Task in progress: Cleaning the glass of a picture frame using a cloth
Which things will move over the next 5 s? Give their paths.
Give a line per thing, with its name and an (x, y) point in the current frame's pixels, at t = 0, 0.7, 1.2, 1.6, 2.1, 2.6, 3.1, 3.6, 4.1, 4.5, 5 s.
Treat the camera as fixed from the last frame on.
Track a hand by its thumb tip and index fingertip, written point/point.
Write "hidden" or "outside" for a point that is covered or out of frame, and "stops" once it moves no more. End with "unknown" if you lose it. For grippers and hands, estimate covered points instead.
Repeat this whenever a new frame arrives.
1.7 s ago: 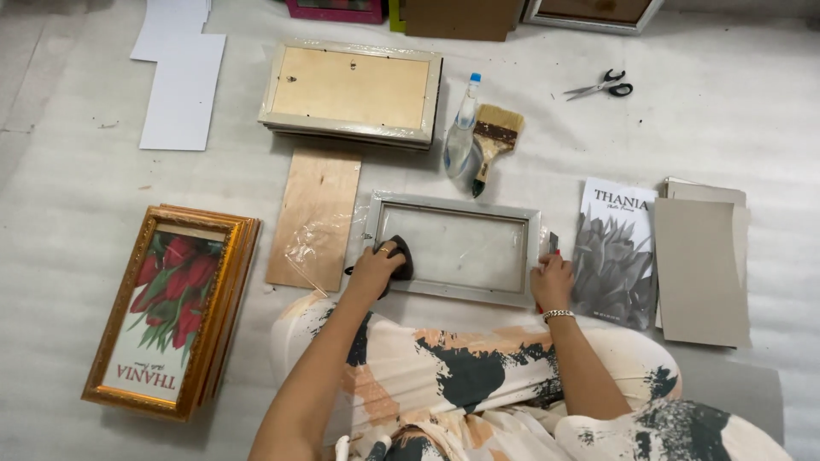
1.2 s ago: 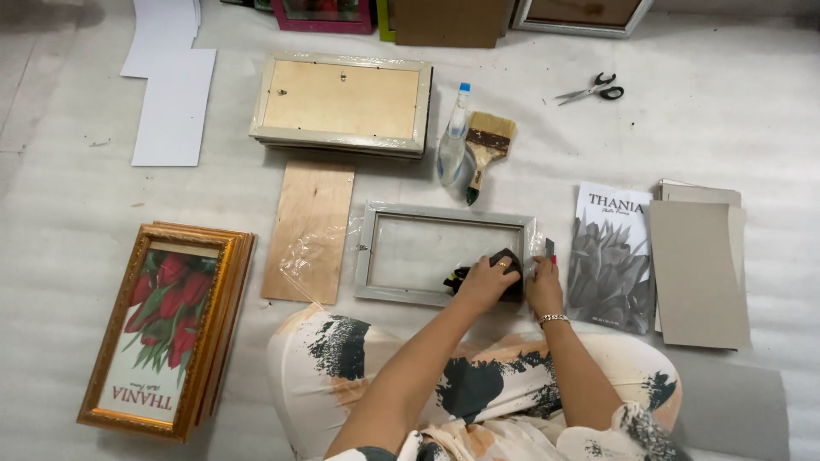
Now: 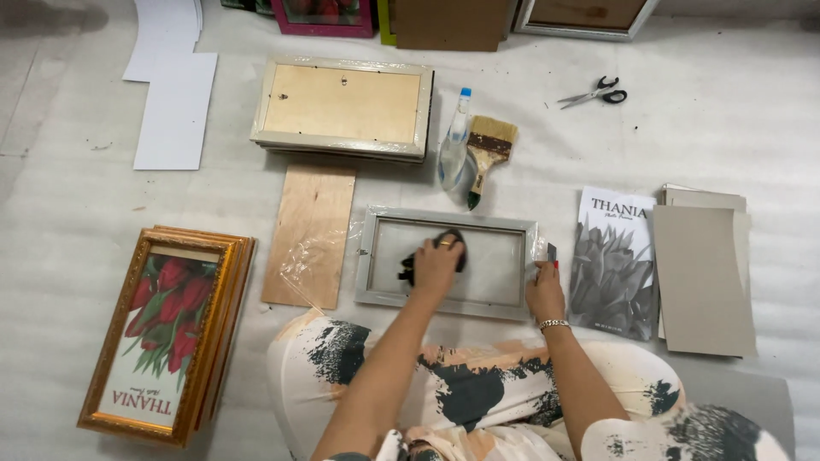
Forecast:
dark cleaning cloth: (437, 256) (475, 256) (384, 245) (480, 253) (439, 254) (456, 259) (436, 259) (460, 272) (417, 274) (396, 274) (485, 283)
left hand: (450, 257)/(459, 252) (495, 252)/(499, 243) (390, 247)/(386, 222) (488, 242)/(489, 234) (448, 248)/(452, 239) (468, 251)/(473, 237) (448, 258)/(457, 252) (481, 266)/(486, 265) (428, 273)/(438, 271) (406, 277)/(418, 273) (503, 278)/(513, 279)

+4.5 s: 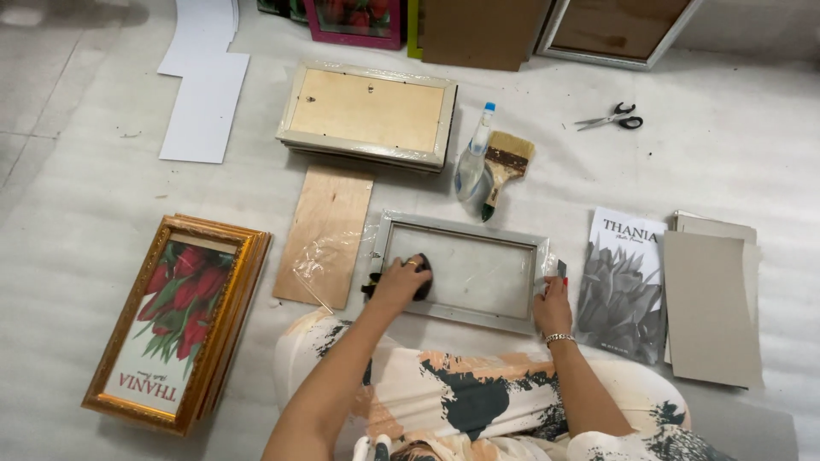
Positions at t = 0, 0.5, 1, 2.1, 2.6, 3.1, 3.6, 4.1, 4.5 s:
dark cleaning cloth: (406, 279) (493, 294) (377, 277) (384, 282) (403, 250) (400, 293) (431, 267) (454, 265) (460, 297)
left hand: (415, 283)/(427, 280) (511, 291)/(521, 292) (382, 279)/(398, 278) (394, 280)/(399, 273) (414, 244)/(421, 229) (412, 293)/(419, 277) (442, 264)/(446, 250) (466, 260)/(473, 245) (478, 314)/(478, 290)

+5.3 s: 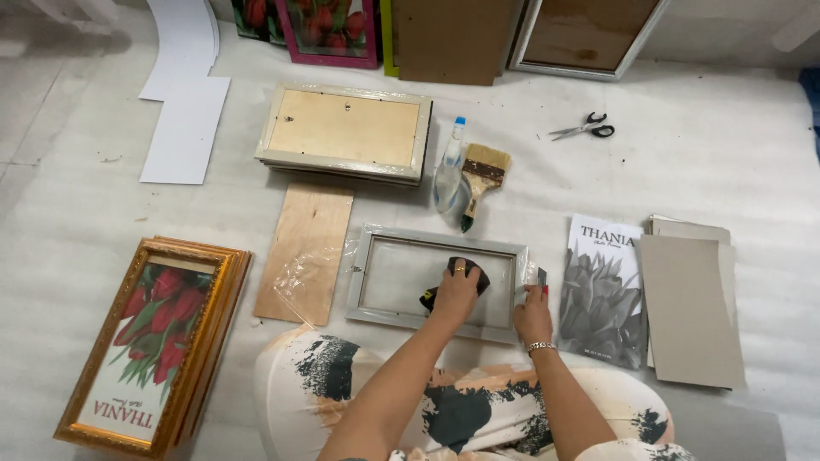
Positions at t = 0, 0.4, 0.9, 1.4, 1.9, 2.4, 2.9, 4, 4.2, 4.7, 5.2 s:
dark cleaning cloth: (459, 283) (456, 288) (450, 310) (482, 279) (485, 312) (492, 289) (479, 316) (453, 276) (450, 290) (421, 284) (398, 318)
left hand: (472, 289)/(473, 272) (469, 289)/(469, 274) (465, 320)/(462, 301) (491, 278)/(499, 268) (483, 320)/(495, 307) (496, 276)/(503, 263) (486, 321)/(496, 316) (458, 270)/(469, 260) (455, 287)/(464, 278) (428, 278)/(435, 263) (404, 314)/(410, 304)

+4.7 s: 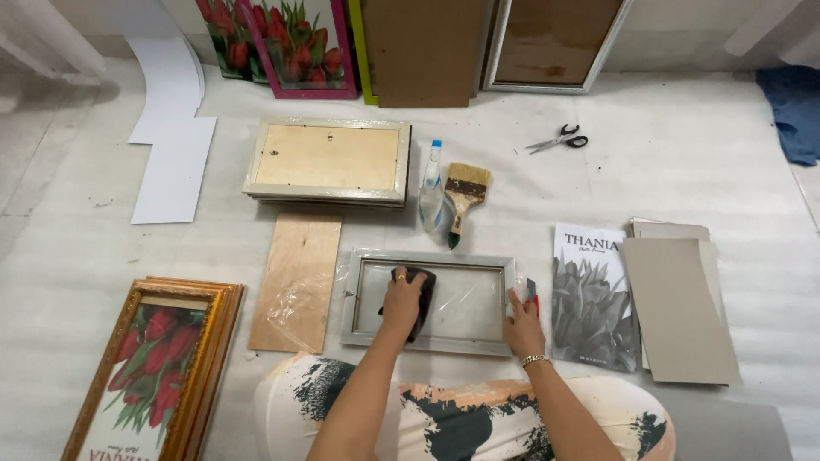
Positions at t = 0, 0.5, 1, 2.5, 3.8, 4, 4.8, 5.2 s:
dark cleaning cloth: (411, 298) (391, 334) (390, 292) (378, 314) (420, 317) (427, 336) (456, 333) (477, 290)
left hand: (418, 292)/(423, 277) (397, 329)/(402, 320) (393, 277)/(399, 269) (380, 307)/(388, 292) (429, 318)/(434, 303) (436, 336)/(443, 322) (466, 334)/(475, 318) (487, 285)/(490, 272)

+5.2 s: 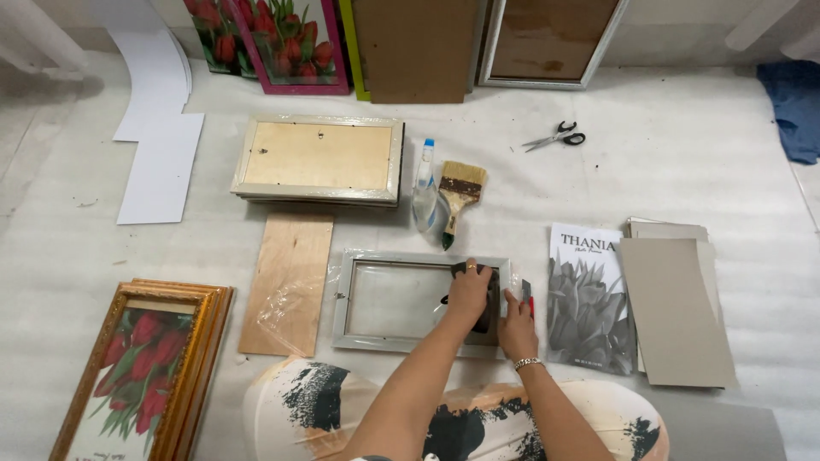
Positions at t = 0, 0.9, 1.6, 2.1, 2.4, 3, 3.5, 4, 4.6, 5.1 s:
dark cleaning cloth: (473, 295) (475, 301) (477, 305) (478, 292) (478, 298) (468, 343) (463, 318) (434, 301) (410, 344) (396, 311)
left hand: (482, 289)/(485, 276) (487, 285)/(488, 285) (478, 295)/(488, 287) (485, 281)/(488, 272) (482, 288)/(485, 283) (474, 337)/(485, 337) (467, 312)/(478, 306) (440, 290)/(448, 280) (417, 339)/(424, 327) (400, 303)/(406, 290)

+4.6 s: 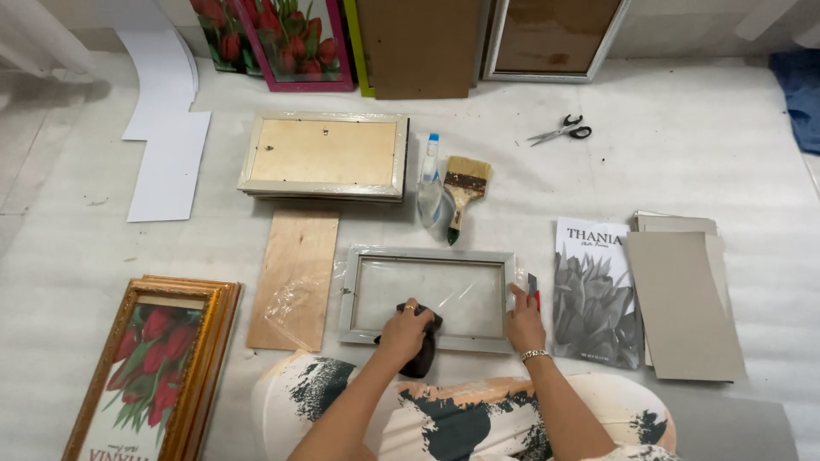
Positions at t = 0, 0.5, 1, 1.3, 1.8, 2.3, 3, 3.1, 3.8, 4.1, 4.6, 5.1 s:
dark cleaning cloth: (415, 338) (400, 305) (385, 301) (384, 299) (380, 315) (400, 291) (400, 279) (401, 279) (397, 292) (409, 293) (483, 296) (388, 305)
left hand: (421, 333)/(429, 321) (405, 297)/(411, 285) (386, 289)/(392, 277) (381, 283)/(388, 272) (378, 302)/(384, 286) (382, 275)/(379, 267) (381, 262)/(378, 261) (381, 262)/(377, 261) (379, 273)/(376, 272) (396, 271)/(394, 271) (499, 284)/(501, 282) (384, 293)/(378, 276)

